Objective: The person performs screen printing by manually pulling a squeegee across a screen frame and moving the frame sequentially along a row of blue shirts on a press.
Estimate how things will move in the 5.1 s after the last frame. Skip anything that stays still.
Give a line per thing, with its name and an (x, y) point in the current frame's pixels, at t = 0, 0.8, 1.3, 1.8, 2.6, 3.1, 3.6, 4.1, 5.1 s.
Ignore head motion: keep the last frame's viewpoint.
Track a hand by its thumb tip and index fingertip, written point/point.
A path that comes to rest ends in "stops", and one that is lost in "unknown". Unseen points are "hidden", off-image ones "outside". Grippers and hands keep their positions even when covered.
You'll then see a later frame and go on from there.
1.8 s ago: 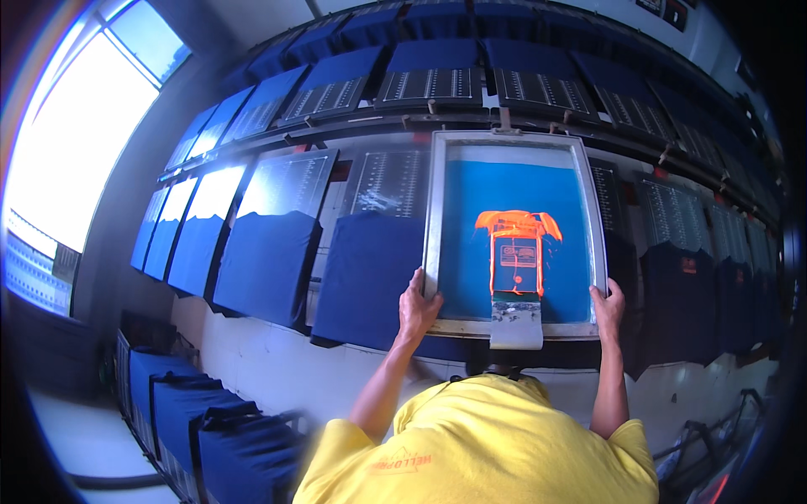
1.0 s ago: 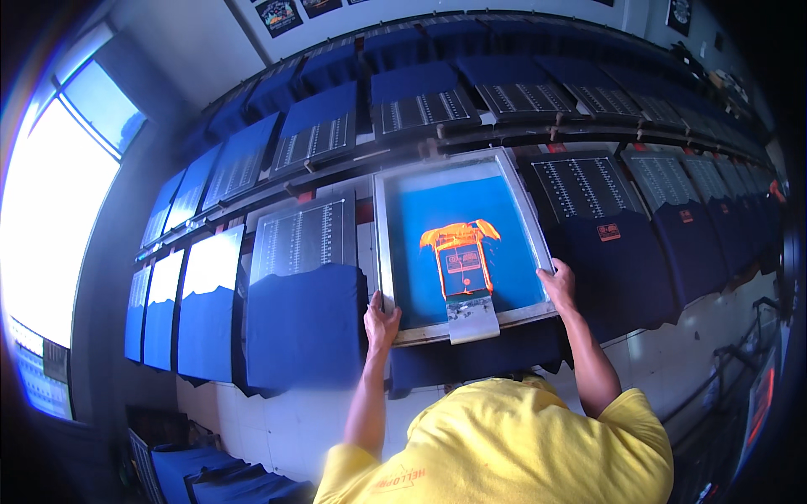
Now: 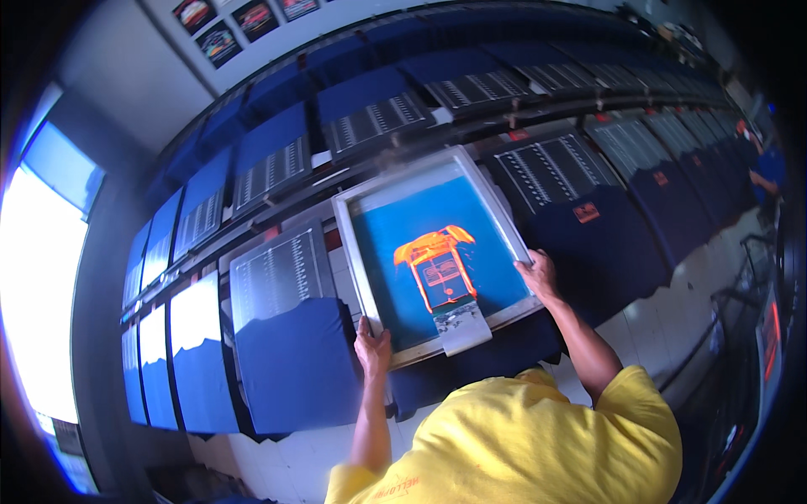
metal-handled squeegee: (462, 328) (463, 325) (463, 325) (454, 318) (424, 231) (426, 238) (462, 314) (465, 324) (465, 324)
left hand: (385, 330)/(363, 316) (363, 333)/(340, 318) (373, 324)/(354, 317) (443, 355)/(456, 358) (451, 347)/(466, 356) (451, 347)/(466, 356) (450, 348)/(466, 355) (446, 359)/(456, 363) (386, 335)/(364, 327)
right hand: (515, 264)/(525, 261) (500, 264)/(510, 254) (507, 271)/(513, 250) (481, 324)/(465, 311) (441, 231)/(433, 221) (441, 239)/(434, 230) (485, 330)/(470, 309) (499, 293)/(504, 271) (518, 269)/(529, 250)

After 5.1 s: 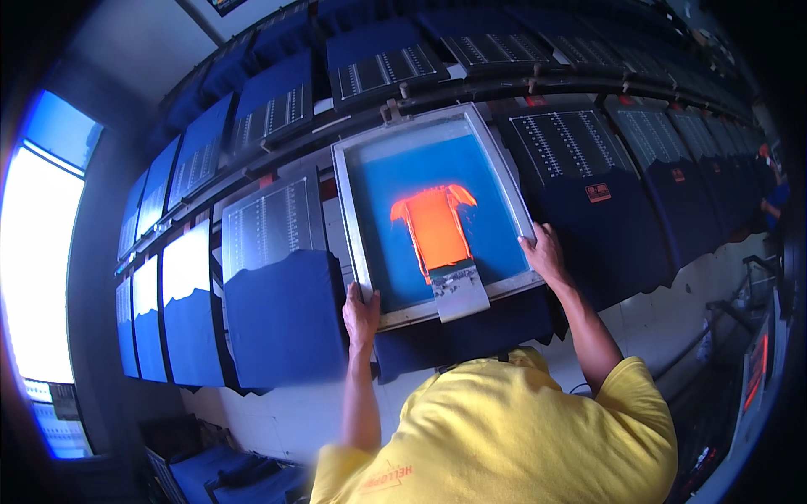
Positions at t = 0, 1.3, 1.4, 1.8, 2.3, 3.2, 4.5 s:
metal-handled squeegee: (459, 290) (430, 219) (429, 215) (454, 284) (429, 211) (454, 285) (452, 297)
left hand: (377, 293)/(356, 282) (413, 227)/(415, 216) (410, 225)/(413, 212) (441, 307)/(442, 287) (407, 212)/(410, 207) (446, 312)/(445, 293) (373, 287)/(349, 269)
right hand: (521, 240)/(534, 222) (447, 218)/(441, 213) (446, 213)/(440, 209) (473, 286)/(463, 279) (444, 208)/(440, 204) (468, 300)/(462, 283) (515, 232)/(529, 225)

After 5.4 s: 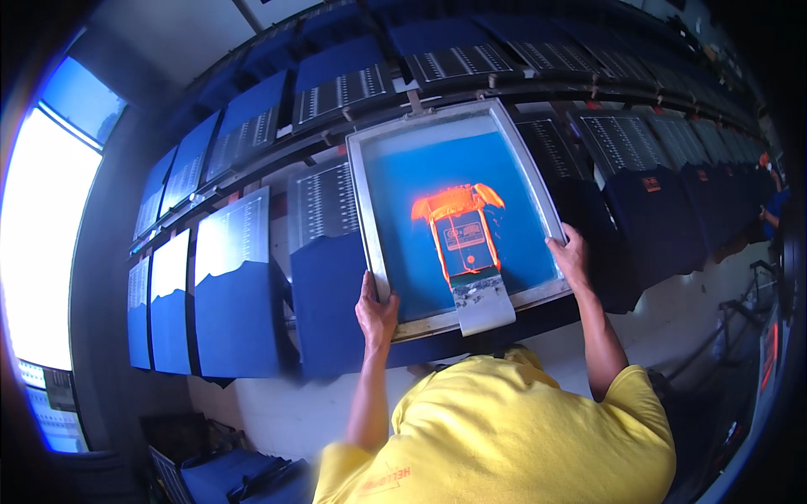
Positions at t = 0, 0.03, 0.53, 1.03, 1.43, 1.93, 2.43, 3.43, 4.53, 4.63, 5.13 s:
metal-handled squeegee: (483, 304) (483, 304) (476, 298) (480, 296) (481, 299) (481, 299) (481, 299) (481, 299) (461, 205) (456, 201) (471, 265)
left hand: (392, 290)/(365, 269) (392, 291)/(364, 270) (384, 293)/(354, 272) (385, 294)/(356, 273) (387, 298)/(358, 276) (388, 298)/(362, 278) (389, 295)/(361, 276) (380, 288)/(356, 270) (468, 319)/(478, 332) stops
right hand: (547, 239)/(559, 224) (546, 239)/(558, 225) (533, 233)/(542, 219) (533, 234)/(542, 220) (535, 237)/(547, 223) (536, 236)/(546, 224) (534, 235)/(545, 223) (543, 230)/(545, 218) (473, 215)/(469, 196) (467, 209)/(461, 192) (491, 278)/(480, 257)

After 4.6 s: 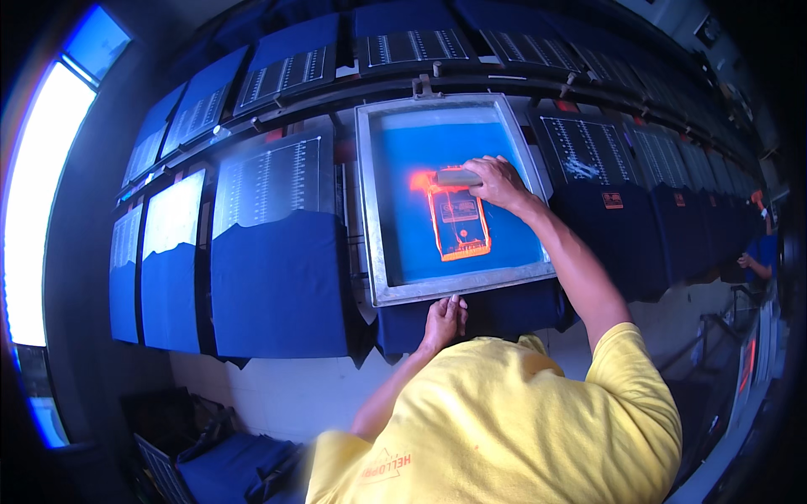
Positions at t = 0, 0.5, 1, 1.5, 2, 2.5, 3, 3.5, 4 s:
metal-handled squeegee: (459, 178) (464, 241) (469, 271) (470, 272) (470, 272) (470, 272) (465, 256) (461, 231) (465, 257)
left hand: (455, 293)/(463, 307) (455, 294)/(463, 306) (451, 304)/(458, 308) (367, 261)/(344, 243) (380, 264)/(360, 249) (401, 276)/(376, 252) (449, 272)/(452, 249) (443, 247)/(448, 228) (445, 274)/(451, 253)
right hand: (469, 187)/(465, 170) (482, 257)/(474, 235) (473, 297)/(478, 266) (530, 231)/(544, 224) (530, 231)/(543, 226) (501, 265)/(512, 231) (487, 266)/(478, 250) (480, 234)/(471, 226) (488, 259)/(477, 252)

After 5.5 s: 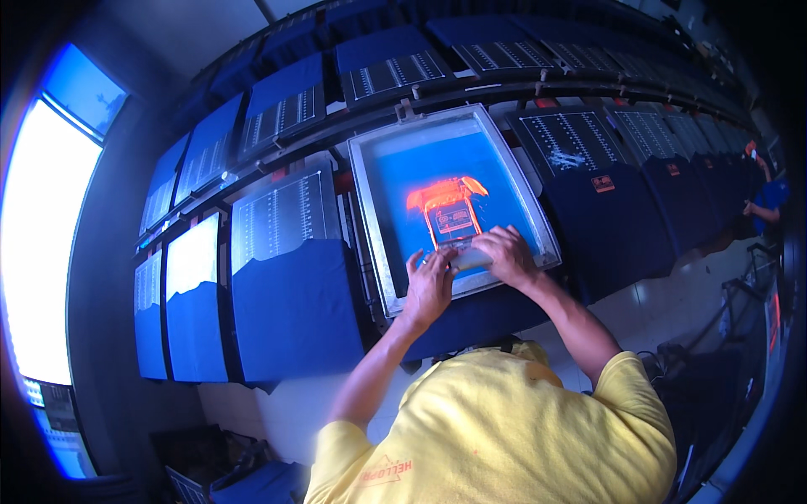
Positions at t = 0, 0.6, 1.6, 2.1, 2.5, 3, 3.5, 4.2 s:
metal screen printing frame with blue mesh: (449, 208) (449, 208) (447, 208) (441, 213) (357, 246) (291, 260) (290, 252) (292, 253)
metal-handled squeegee: (464, 256) (469, 276) (471, 280) (472, 286) (384, 323) (309, 326) (307, 317) (308, 319)
left hand: (453, 270)/(454, 253) (449, 296)/(445, 275) (392, 274)/(368, 258) (385, 282)/(361, 265) (305, 314)/(285, 296) (254, 317)/(241, 301) (252, 307)/(241, 293) (256, 308)/(244, 292)
right hand: (482, 257)/(476, 246) (486, 285)/(488, 260) (530, 220)/(542, 211) (534, 230)/(544, 217) (455, 261)/(471, 245) (365, 275)/(379, 262) (364, 267)/(374, 256) (358, 267)/(375, 256)

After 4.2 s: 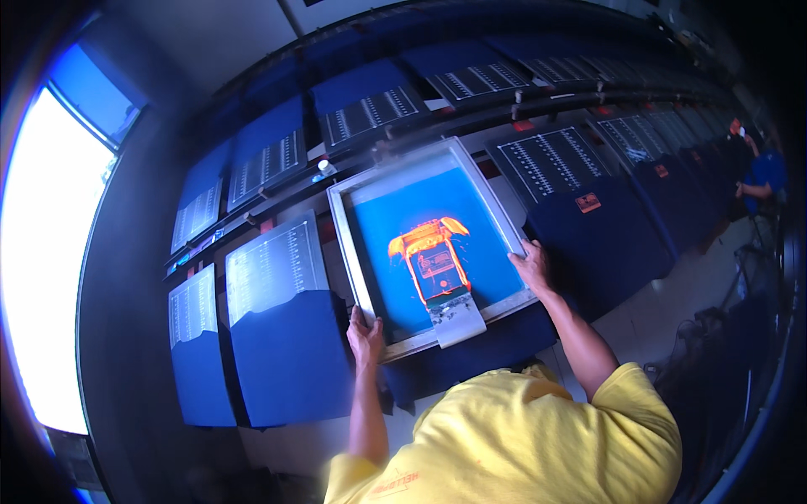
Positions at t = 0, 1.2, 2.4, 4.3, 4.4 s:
metal-handled squeegee: (456, 319) (444, 292) (454, 307) (456, 317) (454, 316)
left hand: (377, 320)/(354, 305) (444, 340)/(460, 347) (454, 339)/(468, 345) (439, 347)/(440, 329) (440, 342)/(443, 324)
right hand: (507, 254)/(519, 242) (463, 298)/(454, 284) (477, 323)/(461, 302) (485, 333)/(463, 310) (482, 328)/(460, 307)

